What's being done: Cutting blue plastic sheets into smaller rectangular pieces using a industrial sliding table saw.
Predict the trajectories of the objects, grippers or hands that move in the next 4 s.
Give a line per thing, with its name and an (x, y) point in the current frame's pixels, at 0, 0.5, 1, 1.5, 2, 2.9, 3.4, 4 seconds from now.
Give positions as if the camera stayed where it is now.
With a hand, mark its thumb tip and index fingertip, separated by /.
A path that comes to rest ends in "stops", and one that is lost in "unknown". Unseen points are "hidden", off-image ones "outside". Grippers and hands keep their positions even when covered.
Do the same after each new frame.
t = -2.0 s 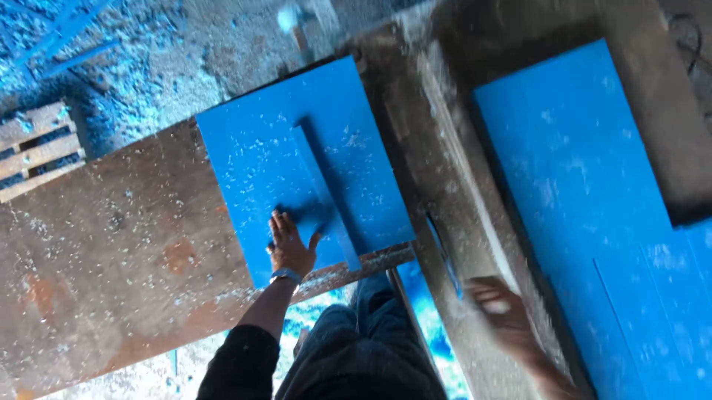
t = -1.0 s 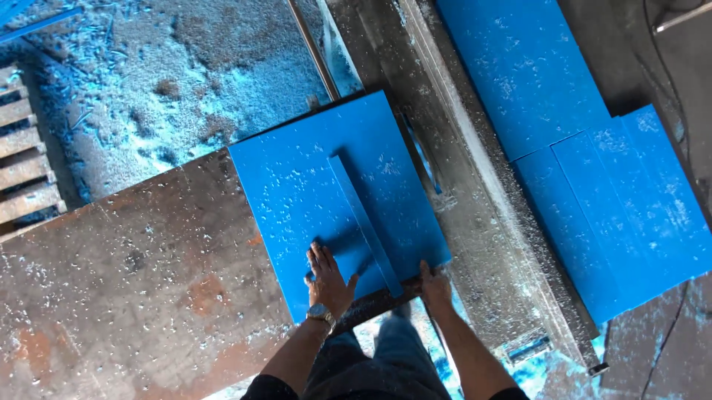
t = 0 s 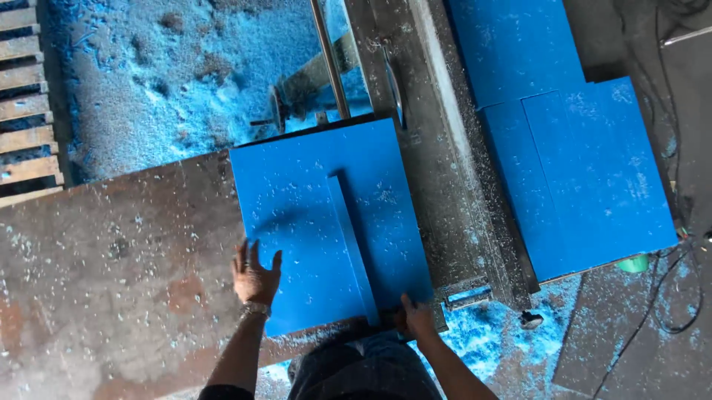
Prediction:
large blue plastic sheet: (330, 224) (350, 242) (378, 234) (367, 228) (372, 228) (385, 227) (390, 214) (383, 204)
blue plastic push stick: (354, 250) (354, 250) (354, 250) (354, 250) (354, 250) (354, 250) (425, 246) (439, 263)
rusty sliding saw table: (139, 283) (168, 284) stops
left hand: (280, 253)/(257, 241) (292, 246)/(265, 238) (320, 247)/(293, 235) (321, 280)/(285, 266) (313, 249)/(293, 243) (322, 243)/(301, 238) (327, 247)/(306, 237) (331, 244)/(307, 234)
right hand: (402, 298)/(411, 310) (428, 316)/(433, 326) (455, 310)/(460, 327) (422, 150)/(436, 131) (477, 328)/(470, 340) (465, 291)/(459, 304) (418, 290)/(435, 279) (460, 275)/(465, 286)

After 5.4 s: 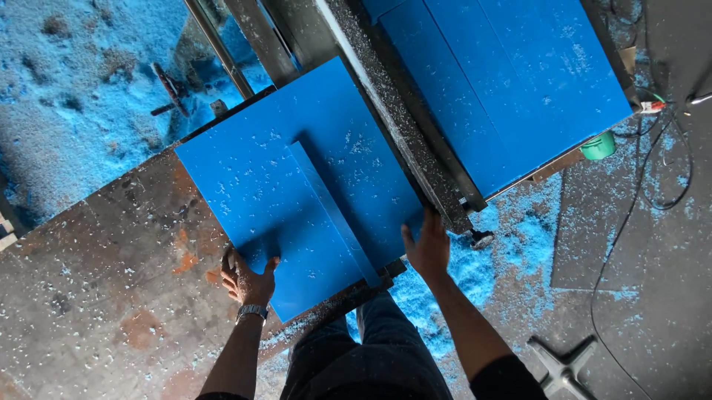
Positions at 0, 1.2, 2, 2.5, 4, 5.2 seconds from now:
large blue plastic sheet: (306, 187) (300, 198) (232, 243) (253, 229) (241, 265) (286, 270)
left hand: (277, 253)/(233, 249) (264, 264)/(227, 257) (188, 265)/(153, 263) (327, 317)/(313, 307) (167, 264)/(144, 267) (201, 294)/(197, 295)
right hand: (404, 228)/(426, 209) (367, 190)/(389, 166) (318, 256)/(321, 262) (334, 184)/(347, 155) (313, 240)/(321, 234) (429, 287)/(435, 298)

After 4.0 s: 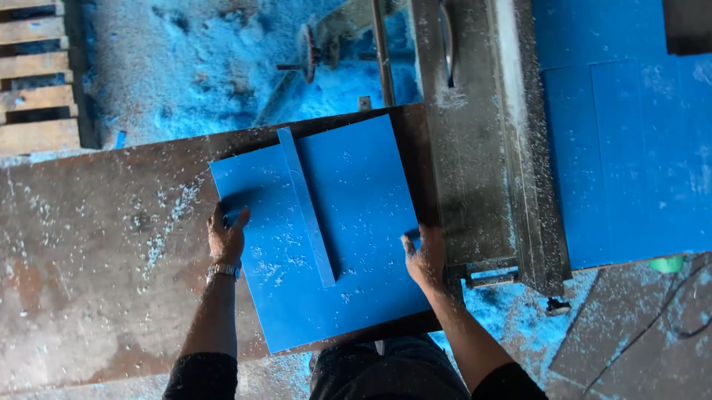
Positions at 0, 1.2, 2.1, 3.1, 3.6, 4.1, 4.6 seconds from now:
large blue plastic sheet: (323, 233) (351, 253) (398, 217) (414, 190) (438, 171) (424, 167) (413, 168)
blue plastic push stick: (306, 207) (306, 207) (306, 207) (306, 207) (306, 207) (438, 197) (522, 335)
left hand: (251, 208)/(220, 204) (266, 248)/(257, 247) (331, 194)/(307, 191) (348, 171)/(318, 162) (369, 190)/(341, 176) (383, 239)/(381, 218) (389, 279)/(375, 228)
right hand: (404, 233)/(412, 230) (484, 315)/(482, 328) (490, 284)/(485, 303) (502, 267)/(496, 269) (435, 221)/(457, 206) (451, 259)/(460, 257) outside/(532, 396)

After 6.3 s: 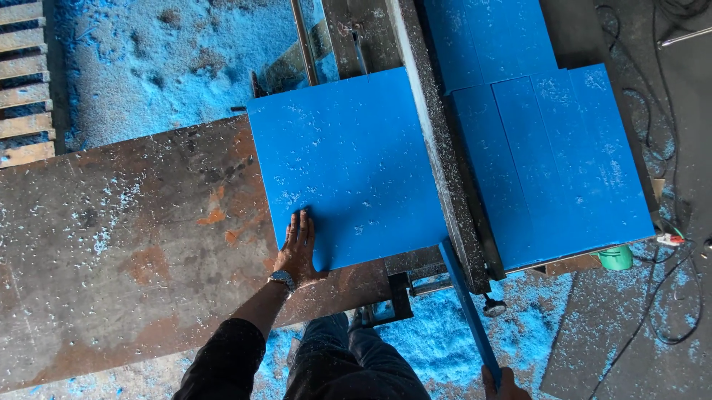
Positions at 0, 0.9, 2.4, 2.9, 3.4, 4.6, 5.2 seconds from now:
large blue plastic sheet: (347, 169) (339, 87) outside outside outside outside outside
blue plastic push stick: (472, 314) (460, 208) (418, 62) (410, 25) outside outside outside
rusty sliding saw table: (145, 239) (144, 158) (140, 42) (137, 12) outside outside outside
left hand: (328, 270)/(311, 219) (322, 191)/(303, 135) (295, 82)/(276, 27) (292, 47)/outside (262, 14)/outside (262, 3)/outside (256, 17)/outside
right hand: (482, 372)/(495, 379) (474, 275)/(490, 285) (436, 132)/(451, 142) (427, 89)/(445, 98) (402, 5)/(420, 19) outside outside

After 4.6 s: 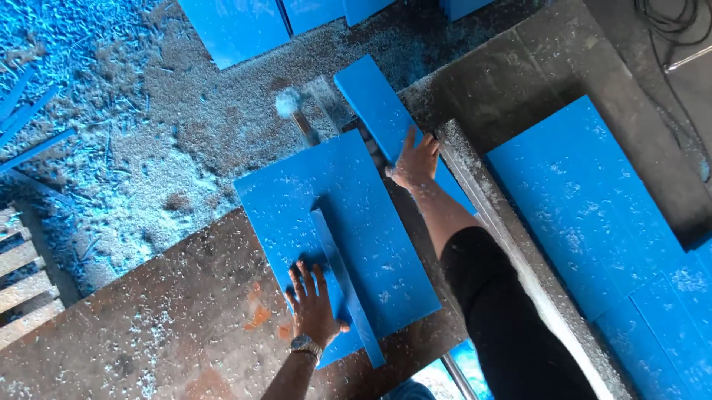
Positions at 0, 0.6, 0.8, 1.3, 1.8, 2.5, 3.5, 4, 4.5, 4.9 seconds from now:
large blue plastic sheet: (337, 247) (324, 250) (315, 242) (315, 242) (315, 242) (315, 242) (338, 242) (349, 259) (377, 329) outside
narrow blue plastic plank: (398, 136) (416, 159) (502, 169) (654, 185) (631, 161) (648, 163) stops
rusty sliding saw table: (189, 333) (189, 333) (189, 333) (189, 333) (189, 333) (189, 333) (189, 333) (173, 391) outside outside
left hand: (352, 325)/(316, 268) (342, 330)/(308, 273) (328, 312)/(297, 273) (515, 262)/(496, 199) (511, 259)/(496, 196) (508, 252)/(493, 193) (301, 199)/(265, 173) (317, 226)/(272, 185) (343, 298)/(301, 261) (395, 385)/(348, 356)
right hand: (390, 167)/(419, 128) (409, 178)/(444, 157) (512, 199)/(541, 188) (647, 205)/(690, 187) (640, 179)/(676, 148) (646, 180)/(660, 166) (395, 324)/(391, 342) (414, 337)/(421, 345) outside outside

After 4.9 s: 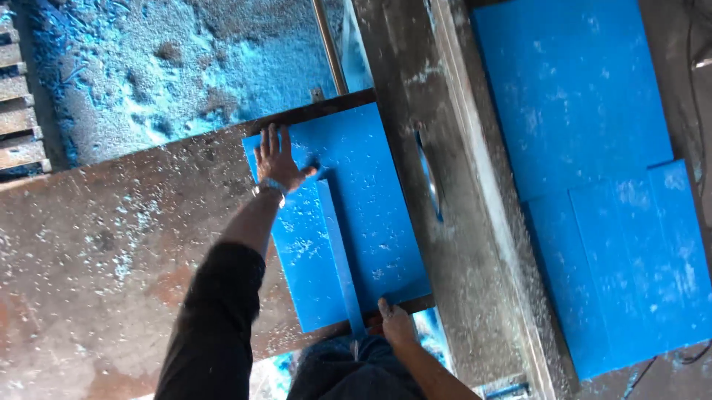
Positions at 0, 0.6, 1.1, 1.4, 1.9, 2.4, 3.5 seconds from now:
large blue plastic sheet: (337, 217) (365, 308) (365, 383) (400, 382) (422, 359) (426, 359) (426, 350)
blue plastic push stick: (340, 259) (340, 259) (340, 259) (340, 259) (340, 259) (340, 259) outside
rusty sliding saw table: (150, 272) (164, 365) outside stops
left hand: (318, 170)/(282, 128) (324, 325)/(291, 300) (326, 396)/(295, 374) (361, 393)/(333, 370) (380, 359)/(348, 336) (383, 360)/(350, 336) outside
right hand: (381, 304)/(385, 320) (405, 388)/outside outside outside outside outside outside

